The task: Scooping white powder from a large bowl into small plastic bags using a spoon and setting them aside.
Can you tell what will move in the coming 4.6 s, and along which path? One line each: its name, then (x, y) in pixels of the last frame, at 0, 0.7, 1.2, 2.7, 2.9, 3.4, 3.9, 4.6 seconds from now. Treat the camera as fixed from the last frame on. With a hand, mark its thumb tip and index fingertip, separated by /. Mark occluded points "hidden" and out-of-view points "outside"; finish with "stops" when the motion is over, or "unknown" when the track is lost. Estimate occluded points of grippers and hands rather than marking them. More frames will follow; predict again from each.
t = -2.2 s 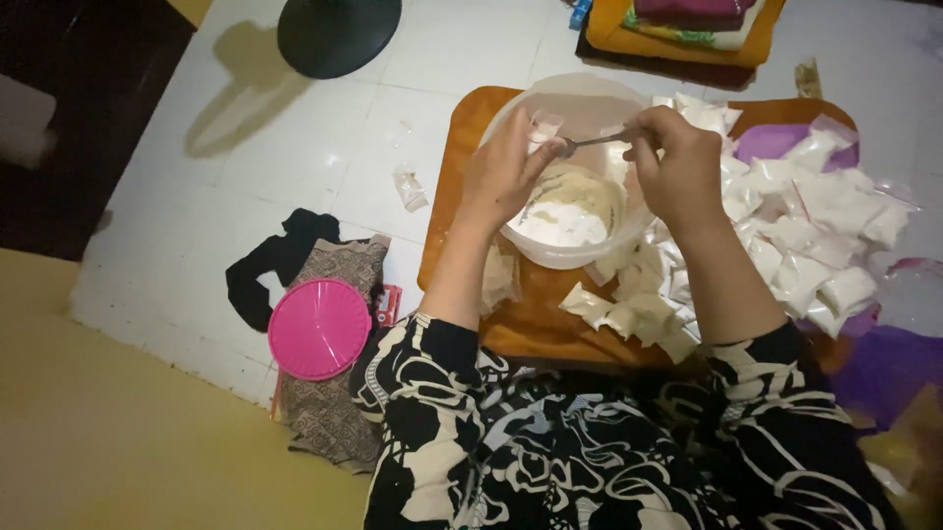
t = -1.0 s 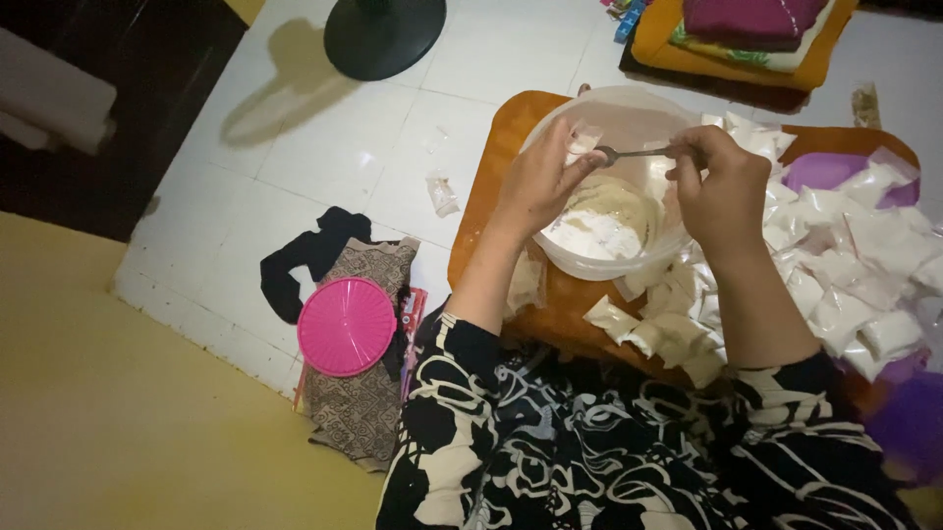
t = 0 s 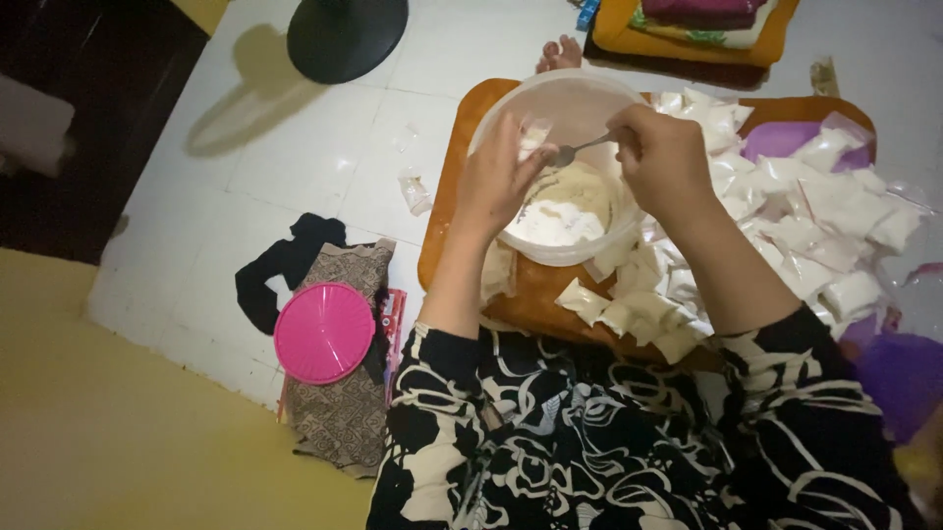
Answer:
metal spoon: (585, 144) (559, 189) (543, 215) (562, 141) (570, 128) (582, 142) hidden hidden
small clear plastic bag of powder: (532, 138) (522, 138) (525, 146) (529, 149) (530, 147) (528, 140) (519, 136) (506, 133)
left hand: (562, 148)/(526, 137) (549, 139)/(521, 133) (552, 153)/(522, 141) (555, 156)/(526, 146) (553, 155)/(525, 142) (549, 151)/(520, 147) (539, 144)/(524, 127) (525, 145)/(513, 114)
right hand: (626, 137)/(611, 127) (579, 140)/(583, 153) (551, 199)/(552, 203) (618, 133)/(602, 127) (629, 130)/(621, 130) (616, 140)/(599, 129) (543, 148)/(560, 153) (578, 169)/(582, 179)

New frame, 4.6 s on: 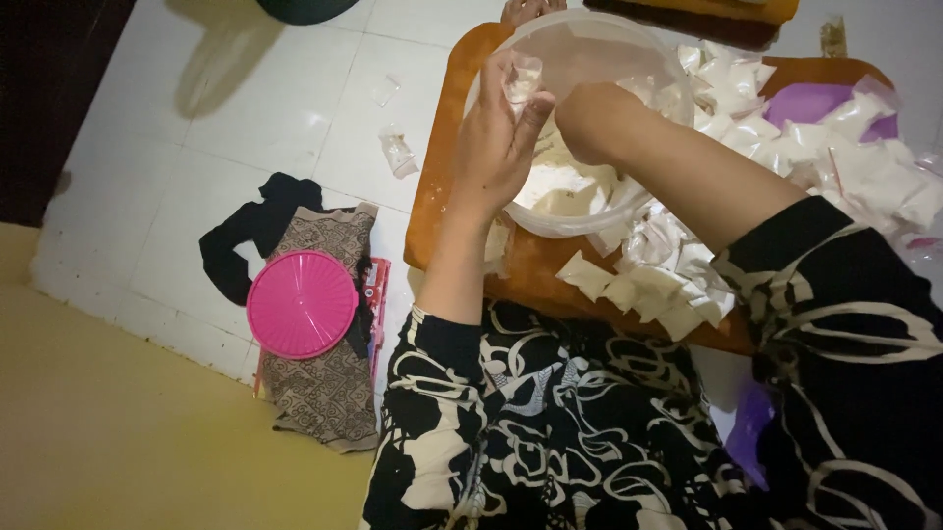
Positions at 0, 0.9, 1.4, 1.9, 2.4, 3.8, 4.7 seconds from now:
metal spoon: hidden (529, 178) (594, 72) (662, 25) (594, 102) hidden hidden
small clear plastic bag of powder: (522, 82) (520, 82) (524, 85) (554, 95) (552, 96) (514, 85) (514, 86)
left hand: (547, 97)/(528, 60) (545, 97)/(524, 59) (546, 98)/(529, 62) (577, 115)/(538, 80) (580, 115)/(543, 91) (542, 94)/(519, 63) (545, 96)/(520, 62)
right hand: (588, 130)/(592, 140) (549, 142)/(541, 155) (653, 33)/(643, 17) outside (633, 104)/(627, 60) (543, 125)/(544, 133) (546, 108)/(544, 107)

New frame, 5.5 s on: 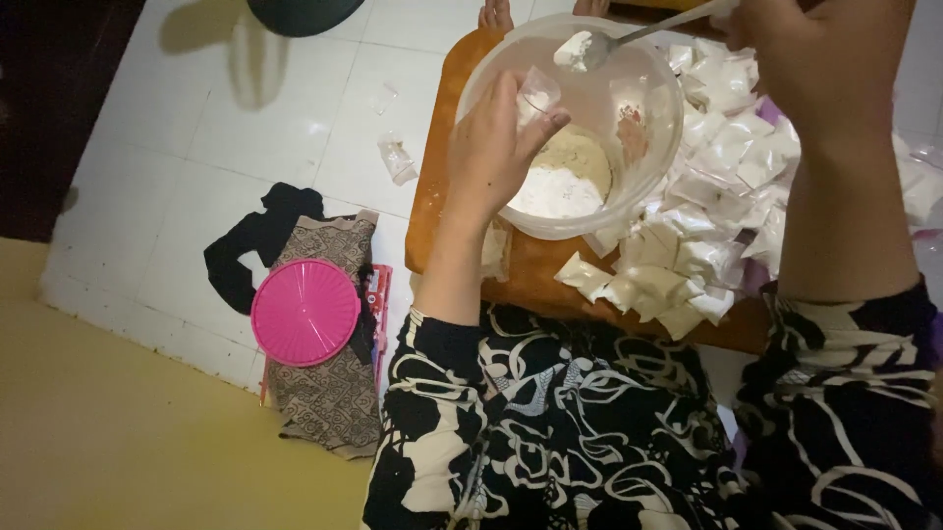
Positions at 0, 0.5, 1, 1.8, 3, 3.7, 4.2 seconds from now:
metal spoon: (642, 32) (593, 82) (562, 87) (598, 91) (583, 181) (564, 168) (564, 168)
small clear plastic bag of powder: (536, 96) (536, 104) (527, 105) (524, 90) (523, 94) (531, 99) (572, 73)
left hand: (567, 114)/(527, 93) (565, 121)/(528, 86) (534, 126)/(519, 74) (529, 115)/(518, 77) (559, 107)/(514, 94) (540, 124)/(513, 86) (519, 138)/(524, 70)
right hand: (751, 3)/(740, 16) (661, 56)/(651, 22) (620, 94)/(621, 103) (649, 80)/(637, 71) (604, 137)/(601, 135) (562, 114)/(566, 95) (601, 84)/(595, 79)

